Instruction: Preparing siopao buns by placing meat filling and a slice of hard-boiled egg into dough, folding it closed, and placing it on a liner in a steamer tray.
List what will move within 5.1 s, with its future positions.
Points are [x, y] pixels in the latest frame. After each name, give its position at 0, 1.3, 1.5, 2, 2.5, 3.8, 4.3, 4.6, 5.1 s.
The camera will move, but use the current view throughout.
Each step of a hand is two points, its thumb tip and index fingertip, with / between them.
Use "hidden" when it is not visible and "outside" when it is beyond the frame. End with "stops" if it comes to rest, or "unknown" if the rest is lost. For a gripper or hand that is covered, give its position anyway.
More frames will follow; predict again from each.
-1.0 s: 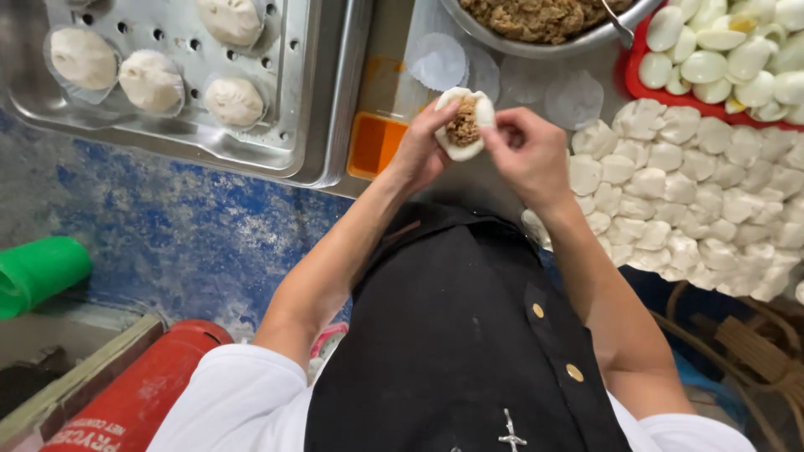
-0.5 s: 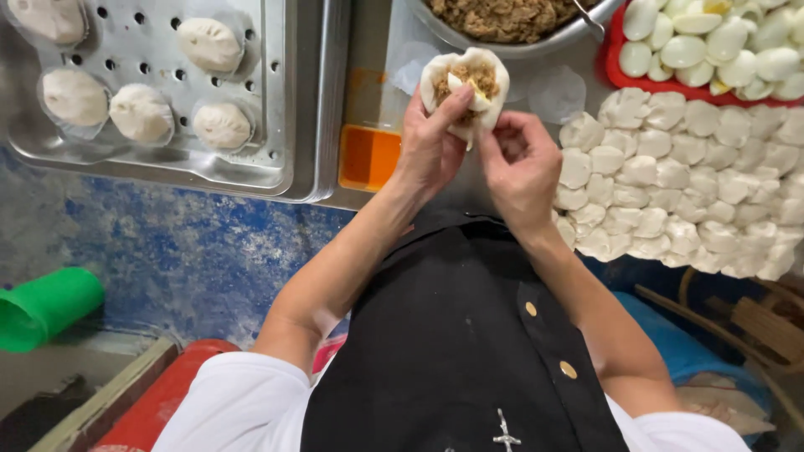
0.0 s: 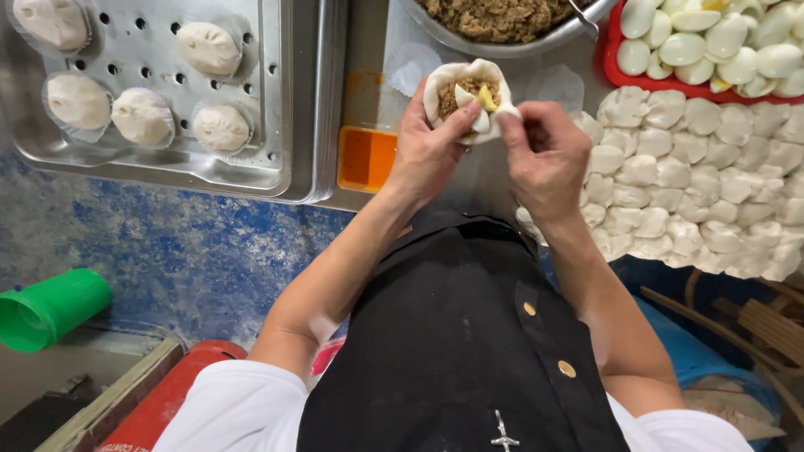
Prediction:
filled siopao bun: [469, 100] [486, 128] [484, 130] [487, 142] [487, 117] [474, 109] [492, 124] [480, 123] [479, 108]
left hand: [472, 105]/[465, 72] [485, 138]/[506, 109] [490, 138]/[509, 111] [492, 148]/[515, 133] [466, 121]/[479, 86] [434, 128]/[466, 74] [458, 99]/[513, 92] [432, 70]/[494, 76] [439, 80]/[494, 77]
right hand: [505, 118]/[513, 116] [507, 139]/[511, 108] [504, 139]/[512, 121] [497, 147]/[508, 119] [499, 132]/[511, 126] [501, 128]/[502, 108] [516, 133]/[524, 111] [507, 132]/[516, 113] [504, 118]/[514, 106]

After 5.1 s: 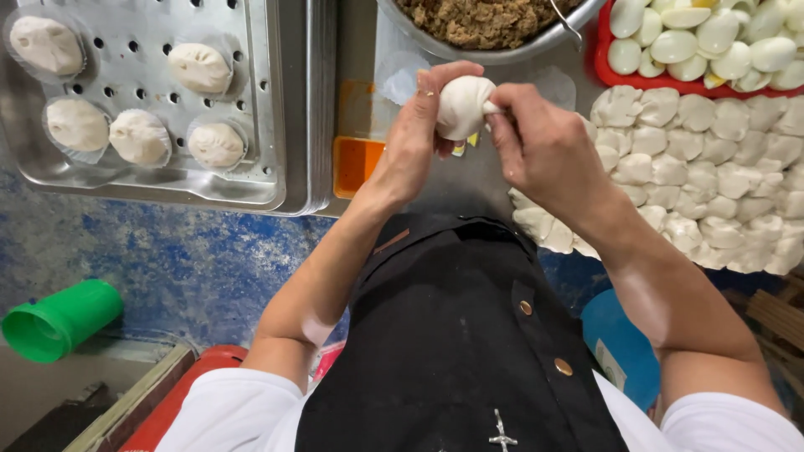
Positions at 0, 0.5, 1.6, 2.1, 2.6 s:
filled siopao bun: [465, 107] [466, 111] [551, 78] [573, 72] hidden
white dough piece: hidden hidden hidden [576, 132] [528, 156]
left hand: [419, 82]/[478, 75] [427, 93]/[468, 59] [488, 119]/[505, 117] [531, 130]/[550, 154] [497, 64]/[569, 48]
right hand: [489, 115]/[498, 103] [489, 122]/[497, 110] [551, 99]/[573, 57] [574, 133]/[595, 115] [575, 144]/[567, 134]

